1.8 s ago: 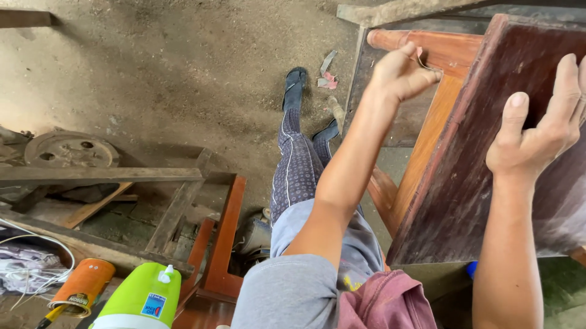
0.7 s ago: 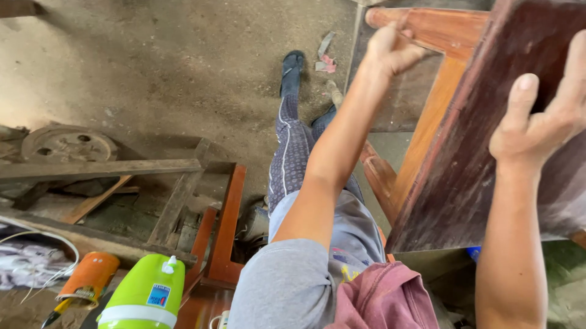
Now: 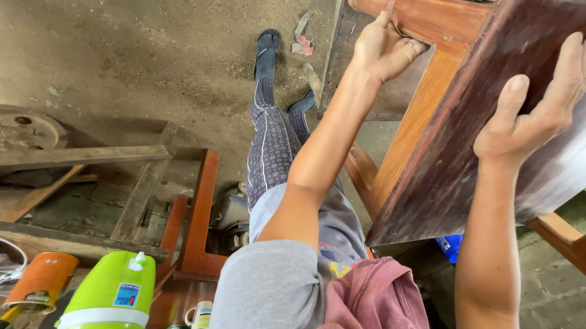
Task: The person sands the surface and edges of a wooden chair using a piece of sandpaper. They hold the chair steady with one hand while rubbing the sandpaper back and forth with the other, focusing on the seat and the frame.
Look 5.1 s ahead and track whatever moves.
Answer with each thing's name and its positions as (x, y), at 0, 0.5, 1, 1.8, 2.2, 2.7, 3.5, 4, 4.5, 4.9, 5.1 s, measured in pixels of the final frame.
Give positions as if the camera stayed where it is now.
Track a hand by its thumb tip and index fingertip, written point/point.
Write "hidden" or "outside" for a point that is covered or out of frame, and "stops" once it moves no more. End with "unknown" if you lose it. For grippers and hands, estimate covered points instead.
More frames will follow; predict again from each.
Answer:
worn gray and pink piece of sandpaper: (402, 34) (391, 34) (351, 120) (374, 211) (358, 179) hidden hidden hidden hidden hidden hidden
left hand: outside/(415, 5) (377, 10)/(383, 12) (334, 137)/(333, 124) (364, 235)/(339, 202) (440, 227)/(396, 186) (422, 219)/(394, 187) (398, 201)/(384, 179) (403, 197)/(386, 177) (404, 190)/(388, 177) (403, 194)/(387, 178) (401, 191)/(384, 171)
right hand: (526, 76)/(577, 41) (520, 85)/(569, 49) (495, 99)/(520, 71) (368, 216)/(364, 217) (358, 174)/(365, 163) (355, 153)/(356, 135) (366, 165)/(370, 146) (359, 172)/(356, 171) (361, 166)/(368, 167) (356, 162)/(362, 153) (360, 156)/(367, 139)

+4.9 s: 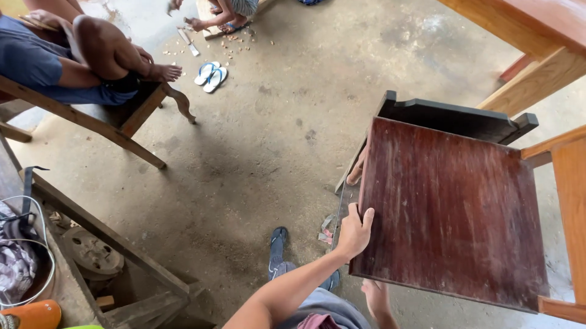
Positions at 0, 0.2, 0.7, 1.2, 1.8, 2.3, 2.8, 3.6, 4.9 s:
left hand: (370, 212)/(362, 214) (370, 213)/(361, 213) (368, 212)/(359, 212) (368, 209)/(359, 213) (367, 212)/(359, 214) (367, 210)/(357, 210) (364, 211)/(355, 211) (369, 206)/(358, 208) (396, 290)/(401, 259)
right hand: (362, 283)/(366, 273) (366, 283)/(371, 267) (362, 288)/(369, 292) (367, 287)/(361, 269) (366, 282)/(360, 276) (362, 296)/(366, 290) (365, 292)/(369, 290) (350, 289)/(355, 278) (399, 322)/(391, 283)

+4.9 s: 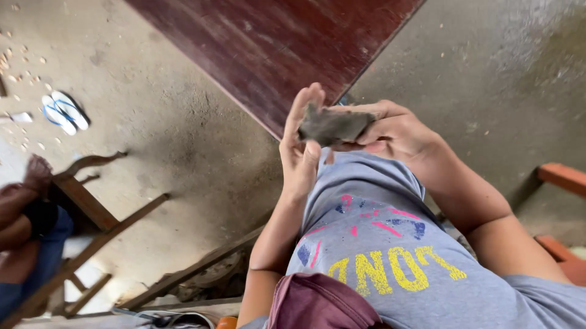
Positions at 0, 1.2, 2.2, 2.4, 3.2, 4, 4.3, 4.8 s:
worn gray and pink piece of sandpaper: (335, 126) (288, 96) (280, 114) (282, 127) (287, 116) (284, 119) (278, 112) (268, 124)
left hand: (314, 148)/(304, 92) (287, 102)/(302, 93) (296, 115)/(282, 98) (290, 124)/(282, 119) (295, 121)/(290, 104) (286, 121)/(283, 105) (278, 116)/(280, 106) (260, 128)/(261, 111)
right hand: (361, 144)/(326, 116) (286, 60)/(276, 48) (283, 67)/(272, 55) (283, 73)/(273, 61) (283, 73)/(272, 61) (291, 64)/(277, 53) (291, 63)/(279, 51) (287, 70)/(276, 59)

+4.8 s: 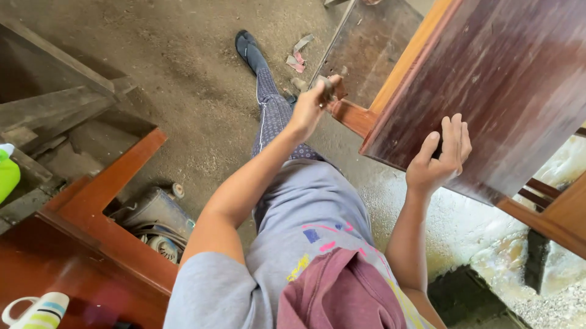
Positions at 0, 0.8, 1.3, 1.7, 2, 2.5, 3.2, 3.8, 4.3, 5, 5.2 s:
worn gray and pink piece of sandpaper: (328, 90) (333, 105) (354, 104) (347, 84) (299, 73) (332, 101) (344, 113) (336, 104) (345, 109) (350, 114) (342, 109)
left hand: (324, 82)/(339, 76) (327, 89)/(337, 102) (347, 130)/(341, 137) (312, 105)/(346, 97) (298, 81)/(307, 74) (336, 97)/(346, 101) (350, 117)/(347, 134) (344, 106)/(348, 108) (353, 113)/(354, 120) (348, 126)/(358, 122) (345, 117)/(333, 134)
right hand: (439, 133)/(447, 118) (346, 125)/(342, 101) (350, 106)/(354, 64) (362, 71)/(376, 53) (396, 78)/(415, 56) (443, 115)/(445, 107) (452, 137)/(459, 129) (456, 137)/(460, 130) stops

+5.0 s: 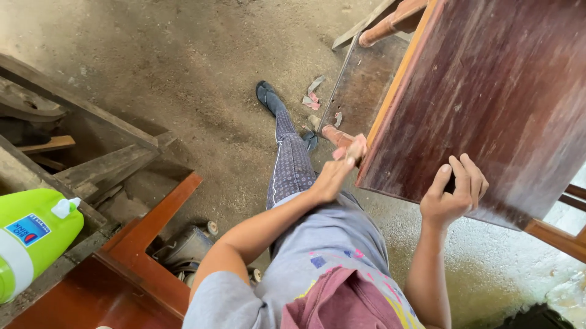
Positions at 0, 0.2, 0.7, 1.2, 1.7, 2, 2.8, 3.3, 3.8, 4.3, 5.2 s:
worn gray and pink piece of sandpaper: (352, 149) (344, 146) (342, 143) (342, 140) (338, 143) (351, 145) (346, 140) (341, 142) (340, 142) (342, 140) (340, 137)
left hand: (350, 160)/(362, 155) (348, 152)/(340, 169) (346, 145)/(348, 158) (346, 137)/(354, 132) (343, 143)/(347, 149) (355, 141)/(367, 145) (351, 144)/(356, 137) (347, 143)/(351, 157) (349, 145)/(349, 151) (356, 139)/(352, 147) (354, 137)/(353, 149)
right hand: (452, 166)/(452, 158) (452, 167)/(452, 159) (455, 167)/(453, 157) (459, 171)/(454, 158) stops

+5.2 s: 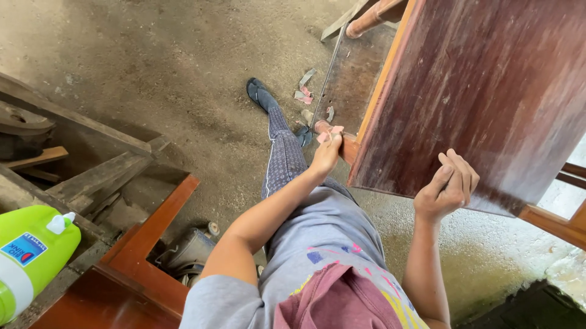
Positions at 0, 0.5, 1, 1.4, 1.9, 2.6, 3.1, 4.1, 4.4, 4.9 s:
worn gray and pink piece of sandpaper: (330, 134) (326, 134) (326, 133) (338, 135) (340, 137) (332, 136) (329, 137) (319, 145) (342, 145) (347, 153)
left hand: (342, 134)/(343, 145) (338, 133)/(337, 144) (338, 133)/(339, 145) (350, 140)/(352, 150) (349, 142)/(353, 158) (338, 136)/(343, 143) (334, 137)/(340, 149) (329, 142)/(329, 150) (350, 153)/(356, 169) (347, 165)/(337, 184)

